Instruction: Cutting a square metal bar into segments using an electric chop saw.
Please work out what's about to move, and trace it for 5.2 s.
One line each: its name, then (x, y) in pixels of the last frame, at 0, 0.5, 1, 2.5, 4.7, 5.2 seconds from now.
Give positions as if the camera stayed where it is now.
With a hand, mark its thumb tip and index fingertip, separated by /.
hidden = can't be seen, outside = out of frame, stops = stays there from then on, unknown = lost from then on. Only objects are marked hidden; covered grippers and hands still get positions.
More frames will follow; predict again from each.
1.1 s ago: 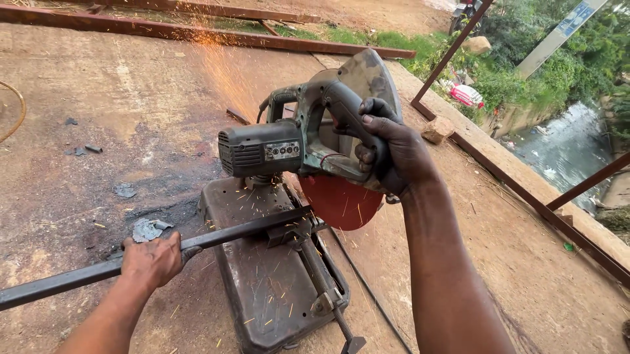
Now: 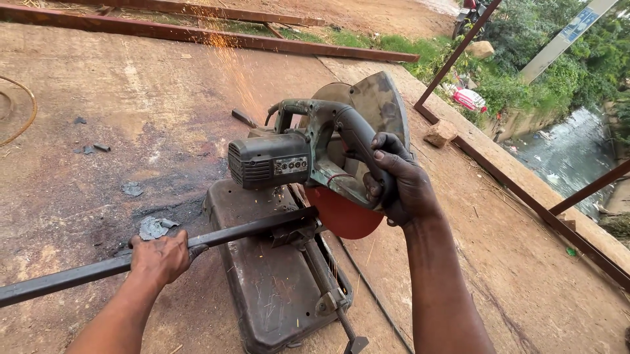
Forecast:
electric chop saw with red disc: (320, 167) (325, 169) hidden (325, 141) (306, 179) (312, 179)
long dark square metal bar: (162, 252) (149, 259) outside (218, 252) (147, 270) (149, 267)
left hand: (182, 239)/(176, 256) (188, 239)/(179, 251) (185, 243)/(180, 240) (125, 277)/(121, 277) (168, 256)/(167, 253) (163, 255)/(160, 264)

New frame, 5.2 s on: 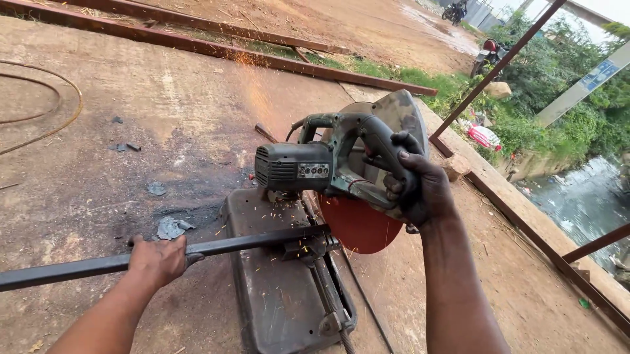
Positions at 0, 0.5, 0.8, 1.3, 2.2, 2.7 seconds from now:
electric chop saw with red disc: (338, 177) (342, 183) (344, 181) (351, 183) (348, 180) (358, 174)
long dark square metal bar: (165, 256) (168, 255) (172, 250) (171, 251) (180, 247) (207, 277)
left hand: (180, 245)/(175, 254) (187, 244)/(182, 247) (192, 245)/(181, 250) (188, 244)/(182, 248) (185, 242)/(182, 240) (183, 269)/(180, 274)
right hand: (404, 154)/(399, 135) (407, 170)/(404, 151) (405, 175)/(402, 155) (405, 181)/(401, 162) (407, 170)/(396, 144) (462, 230)/(453, 211)

